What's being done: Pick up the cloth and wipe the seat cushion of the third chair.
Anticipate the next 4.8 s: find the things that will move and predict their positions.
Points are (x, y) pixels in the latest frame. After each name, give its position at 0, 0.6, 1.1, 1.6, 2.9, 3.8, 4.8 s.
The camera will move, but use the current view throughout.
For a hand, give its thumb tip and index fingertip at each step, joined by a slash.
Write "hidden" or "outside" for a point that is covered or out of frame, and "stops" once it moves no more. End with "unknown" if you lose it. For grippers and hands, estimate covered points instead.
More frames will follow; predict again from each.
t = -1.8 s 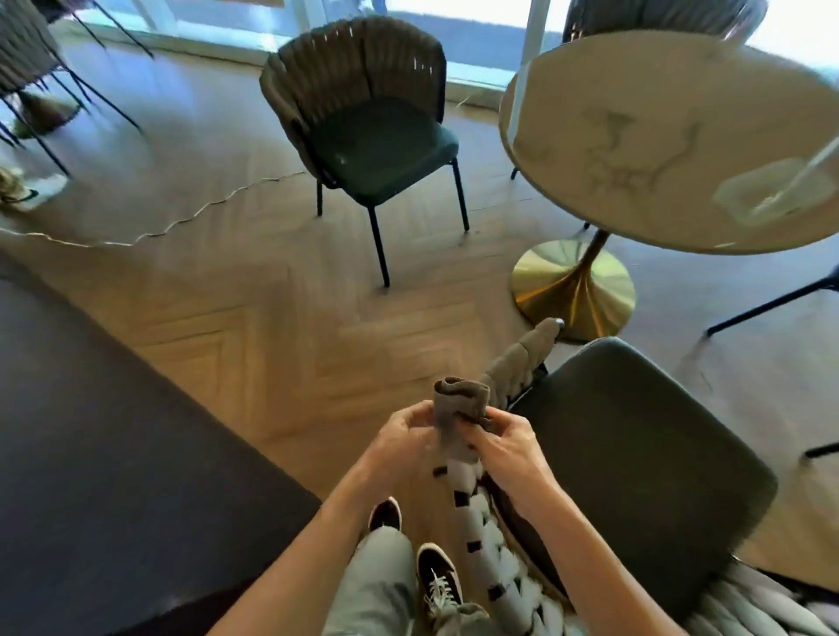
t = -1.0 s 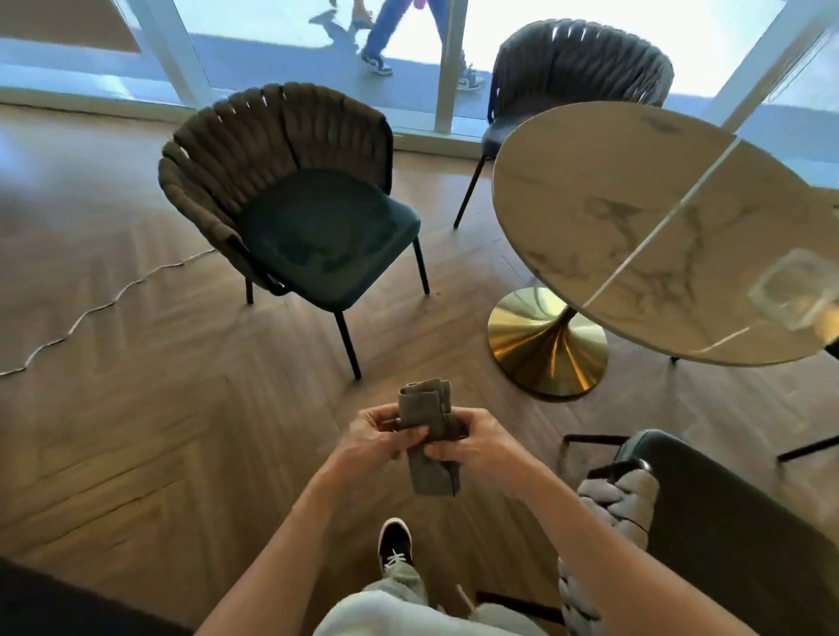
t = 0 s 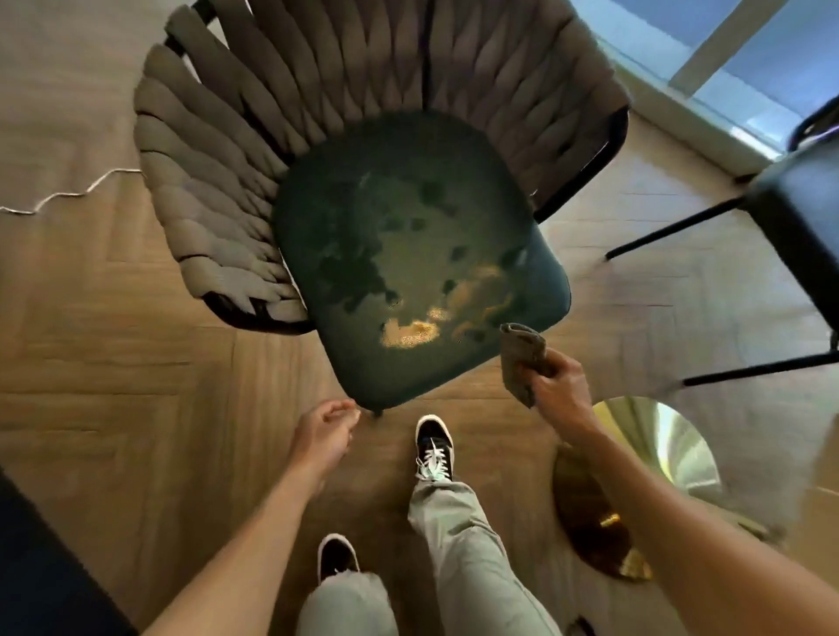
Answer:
folded gray-brown cloth: (520, 359) (530, 330) (379, 386) (556, 312) (552, 300) (366, 377) (448, 336)
left hand: (354, 412)/(355, 407) (350, 382)/(337, 371) (334, 376)/(347, 377) (351, 379)/(339, 368) (346, 370)/(334, 362) (316, 361)/(340, 367) (332, 356)/(337, 356)
right hand: (515, 365)/(512, 359) (530, 339)/(520, 322) (363, 410)/(355, 394) (556, 317)/(549, 302) (550, 311)/(543, 291) (346, 399)/(334, 382) (442, 351)/(429, 337)

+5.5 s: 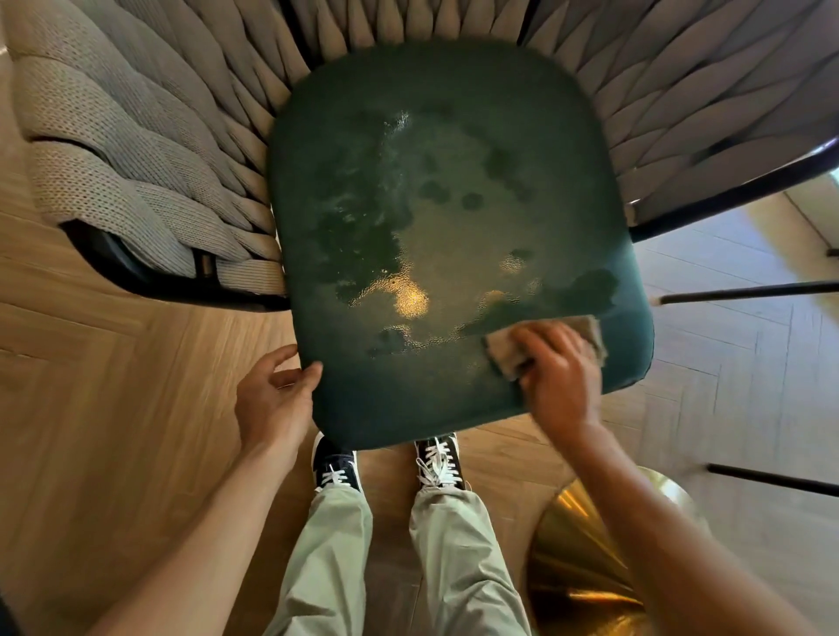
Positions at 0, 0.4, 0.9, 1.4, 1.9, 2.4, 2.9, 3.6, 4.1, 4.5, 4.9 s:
folded gray-brown cloth: (541, 341) (620, 312) (343, 369) (543, 317) (589, 301) (338, 342) (601, 288) (410, 312) (413, 300) (625, 254) (452, 286)
left hand: (317, 362)/(297, 343) (317, 362)/(301, 345) (245, 334)/(302, 347) (313, 333)/(296, 331) (317, 336)/(298, 331) (264, 312)/(297, 332) (318, 323)/(299, 318) (288, 313)/(305, 324) (309, 305)/(306, 317) (308, 307)/(292, 306) (297, 298)/(299, 305)
right hand: (531, 363)/(521, 335) (627, 314)/(618, 296) (312, 390)/(305, 371) (527, 341)/(522, 314) (588, 306)/(584, 291) (308, 361)/(305, 340) (593, 301)/(583, 277) (407, 329)/(393, 302) (417, 321)/(402, 295) (635, 261)/(624, 240) (452, 305)/(435, 279)

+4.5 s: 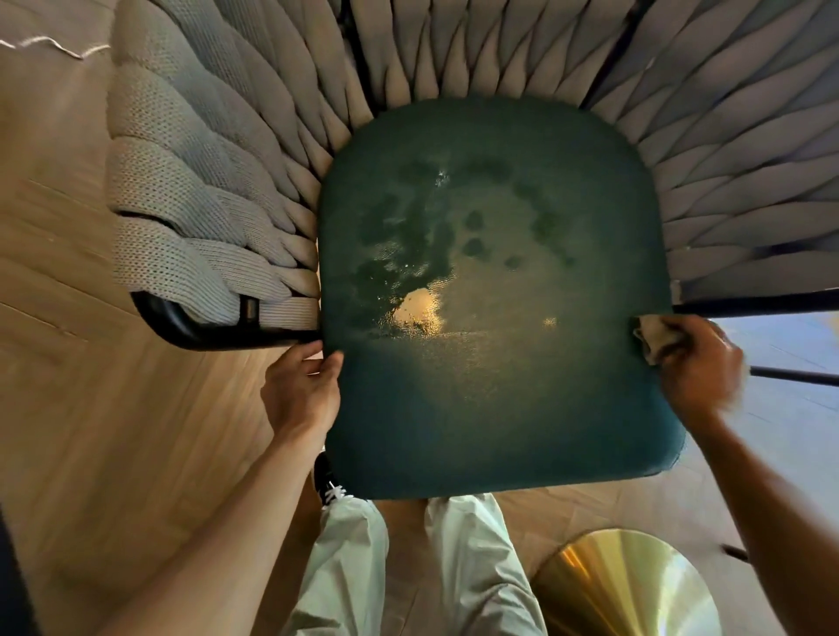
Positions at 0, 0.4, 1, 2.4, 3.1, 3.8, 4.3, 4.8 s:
folded gray-brown cloth: (666, 336) (482, 347) (463, 338) (417, 325) (603, 298) (402, 307) (659, 275) (411, 293)
left hand: (337, 349)/(322, 344) (328, 340)/(329, 344) (331, 337)/(326, 332) (326, 328)/(321, 323) (333, 332)/(321, 312) (320, 299)/(316, 302) (348, 310)/(325, 297) (311, 275)/(326, 295)
right hand: (676, 346)/(667, 321) (479, 367)/(466, 338) (462, 360)/(452, 338) (424, 341)/(412, 321) (601, 317)/(592, 292) (407, 325)/(399, 312) (664, 281)/(654, 268) (417, 314)/(403, 287)

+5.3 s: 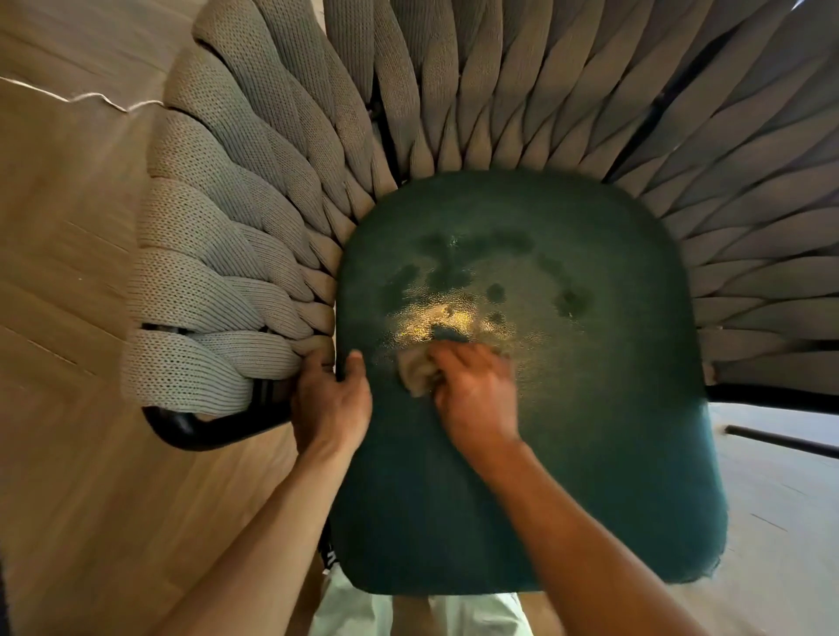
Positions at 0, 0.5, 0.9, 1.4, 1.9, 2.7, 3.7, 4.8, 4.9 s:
folded gray-brown cloth: (439, 363) (681, 342) (484, 346) (418, 348) (667, 324) (383, 320) (556, 304) (670, 289) (661, 286)
left hand: (349, 346)/(334, 349) (366, 362)/(335, 342) (333, 350)/(346, 353) (341, 335)/(343, 340) (364, 345)/(337, 327) (314, 312)/(325, 320) (357, 313)/(336, 310) (365, 319)/(332, 293) (365, 320)/(334, 293)
right hand: (449, 383)/(435, 364) (688, 355)/(685, 335) (484, 362)/(479, 331) (427, 367)/(413, 339) (679, 344)/(670, 313) (360, 347)/(357, 325) (547, 326)/(543, 293) (685, 304)/(670, 277) (670, 301)/(658, 278)

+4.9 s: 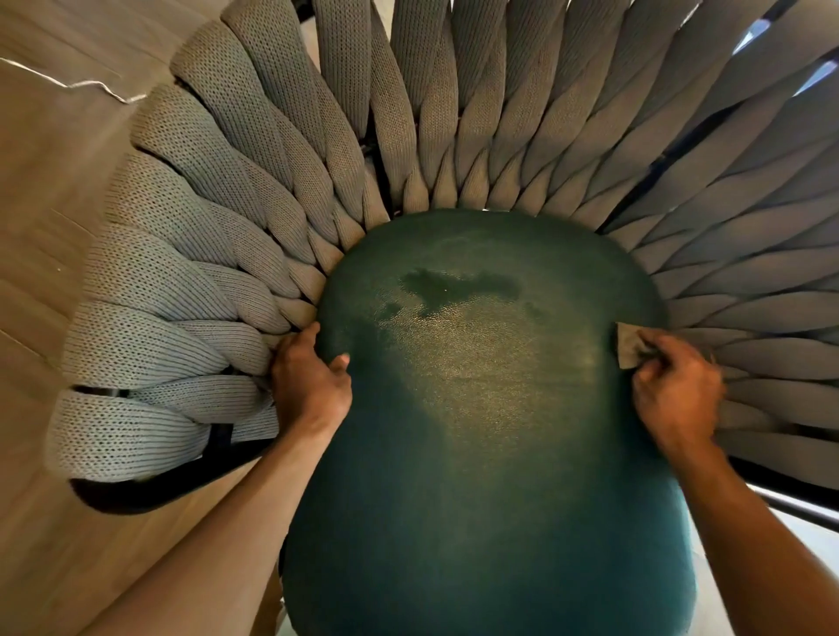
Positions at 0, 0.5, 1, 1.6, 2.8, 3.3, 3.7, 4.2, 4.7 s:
folded gray-brown cloth: (648, 346) (385, 318) (494, 320) (618, 324) (644, 298) (474, 283) (400, 268) (607, 246) (638, 286)
left hand: (343, 355)/(314, 324) (307, 308)/(323, 328) (354, 321)/(329, 308) (344, 325)/(317, 297) (345, 296)/(323, 272) (319, 273)/(330, 287) (332, 257)/(336, 277) (435, 352)/(360, 271) (441, 363)/(371, 285)
right hand: (656, 365)/(645, 337) (369, 335)/(362, 312) (494, 333)/(476, 310) (614, 337)/(611, 316) (650, 312)/(646, 292) (449, 296)/(454, 260) (386, 292)/(374, 250) (612, 276)/(610, 227) (647, 308)/(643, 272)

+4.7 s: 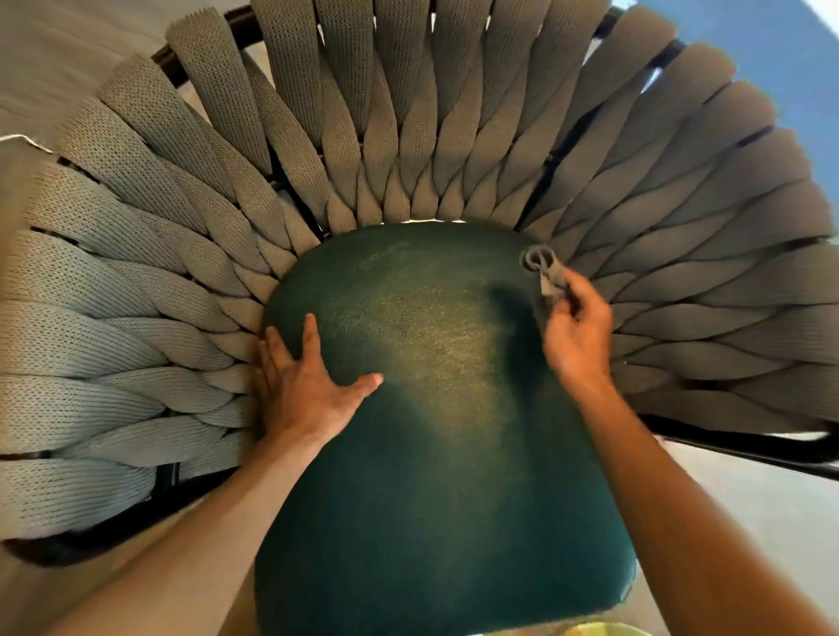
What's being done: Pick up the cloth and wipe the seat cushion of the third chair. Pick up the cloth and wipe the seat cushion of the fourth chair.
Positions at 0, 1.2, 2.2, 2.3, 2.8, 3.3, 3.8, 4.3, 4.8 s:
folded gray-brown cloth: (545, 278) hidden hidden hidden hidden outside outside outside outside

